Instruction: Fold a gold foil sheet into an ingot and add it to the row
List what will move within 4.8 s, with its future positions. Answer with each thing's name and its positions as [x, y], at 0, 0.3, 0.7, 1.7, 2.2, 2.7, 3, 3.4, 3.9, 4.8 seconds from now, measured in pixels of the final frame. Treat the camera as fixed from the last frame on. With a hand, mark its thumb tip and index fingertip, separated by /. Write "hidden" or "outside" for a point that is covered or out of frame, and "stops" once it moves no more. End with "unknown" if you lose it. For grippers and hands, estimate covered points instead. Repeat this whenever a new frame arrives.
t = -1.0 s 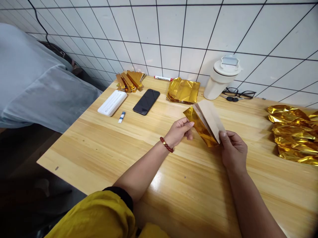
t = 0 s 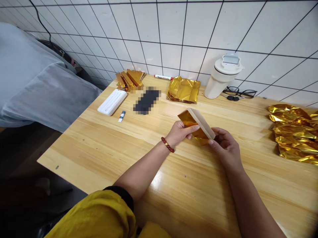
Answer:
gold foil sheet: [197, 125] [197, 126] [197, 125] [197, 127] [196, 126] [198, 127] [197, 127] [196, 123] [198, 122] [212, 124]
left hand: [202, 127]/[198, 128] [196, 120]/[194, 122] [191, 116]/[192, 119] [204, 130]/[199, 130] [204, 129]/[198, 130] [191, 116]/[191, 122] [188, 111]/[190, 120] [204, 127]/[196, 134] [206, 132]/[201, 135] [205, 134]/[197, 134]
right hand: [209, 140]/[212, 132] [211, 137]/[212, 137] [225, 134]/[220, 130] [210, 137]/[210, 136] [212, 137]/[216, 137] [208, 138]/[210, 142] [210, 137]/[209, 140] [214, 136]/[214, 131] [207, 141]/[215, 124] [208, 141]/[209, 135]

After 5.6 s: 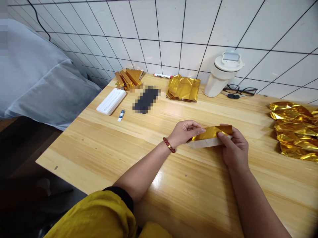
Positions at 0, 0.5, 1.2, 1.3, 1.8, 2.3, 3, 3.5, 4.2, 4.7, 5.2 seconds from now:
gold foil sheet: [212, 136] [206, 138] [212, 130] [212, 130] [206, 131] [201, 133] [202, 135] [204, 125] [207, 124] [201, 133] [204, 139]
left hand: [209, 130]/[202, 131] [209, 132]/[200, 128] [203, 123]/[201, 128] [204, 125]/[200, 128] [204, 127]/[198, 126] [202, 125]/[195, 124] [204, 125]/[201, 127] [212, 145]/[209, 140] [211, 138]/[205, 140] [205, 130]/[204, 132] [204, 129]/[199, 126]
right hand: [219, 132]/[221, 126] [221, 133]/[217, 132] [225, 130]/[231, 125] [225, 131]/[230, 125] [216, 134]/[221, 127] [206, 140]/[210, 140] [211, 137]/[211, 136] [211, 138]/[215, 138] [212, 136]/[212, 140] [209, 140]/[212, 146] [213, 138]/[214, 144]

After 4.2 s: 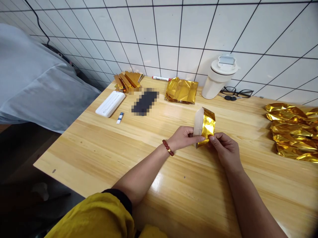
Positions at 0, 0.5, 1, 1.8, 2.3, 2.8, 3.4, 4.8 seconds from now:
gold foil sheet: [205, 126] [199, 135] [202, 141] [209, 132] [209, 129] [208, 127] [206, 128] [203, 130]
left hand: [208, 140]/[203, 142] [203, 131]/[201, 133] [201, 131]/[197, 128] [202, 128]/[199, 132] [201, 126]/[199, 128] [199, 124]/[197, 125] [206, 135]/[203, 133] [197, 124]/[197, 124]
right hand: [209, 137]/[210, 142] [207, 141]/[209, 147] [211, 140]/[212, 145] [215, 135]/[213, 139] [220, 132]/[216, 133] [217, 132]/[214, 134] [216, 135]/[214, 138] [213, 135]/[208, 139]

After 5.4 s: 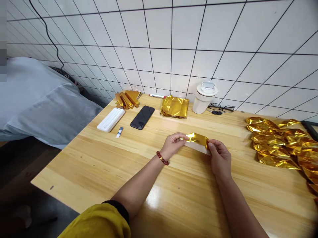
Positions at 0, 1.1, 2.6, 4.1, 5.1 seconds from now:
gold foil sheet: [197, 141] [195, 137] [195, 137] [191, 138] [190, 139]
left hand: [188, 142]/[188, 140] [188, 142]/[188, 137] [190, 141]/[187, 139] [185, 135]/[184, 133] [184, 137]/[185, 136]
right hand: [209, 143]/[208, 142] [205, 146]/[204, 142] [207, 144]/[205, 145] [200, 147]/[198, 141] [201, 147]/[198, 145]

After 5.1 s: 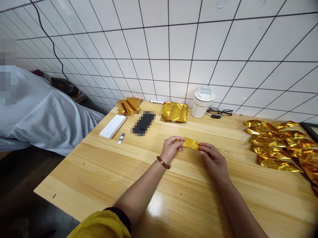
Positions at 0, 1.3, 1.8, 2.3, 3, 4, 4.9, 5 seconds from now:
left hand: [184, 142]/[185, 141] [187, 140]/[185, 142] [187, 141]/[183, 144] [184, 137]/[183, 137] [193, 148]/[191, 145] [185, 138]/[180, 147] [190, 142]/[186, 141] [192, 144]/[189, 143]
right hand: [201, 152]/[198, 149] [208, 147]/[207, 150] [206, 148]/[206, 150] [204, 149]/[202, 147] [205, 149]/[203, 152] [204, 151]/[204, 159] [204, 151]/[203, 146] [200, 154]/[198, 148]

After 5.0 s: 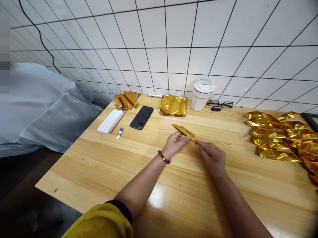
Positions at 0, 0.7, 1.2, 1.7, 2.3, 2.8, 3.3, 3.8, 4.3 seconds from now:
gold foil sheet: [185, 132] [191, 155] [200, 147] [190, 141] [188, 144] [187, 141] stops
left hand: [191, 137]/[189, 136] [195, 156]/[190, 159] [196, 147]/[191, 150] [190, 139]/[188, 136] [194, 143]/[191, 144] [180, 129]/[183, 135] [178, 128]/[182, 134] [180, 130]/[182, 135] [184, 134]/[187, 135]
right hand: [199, 147]/[197, 141] [200, 146]/[196, 141] [211, 140]/[210, 148] [200, 144]/[201, 144] [196, 147]/[196, 149] [199, 144]/[198, 147] stops

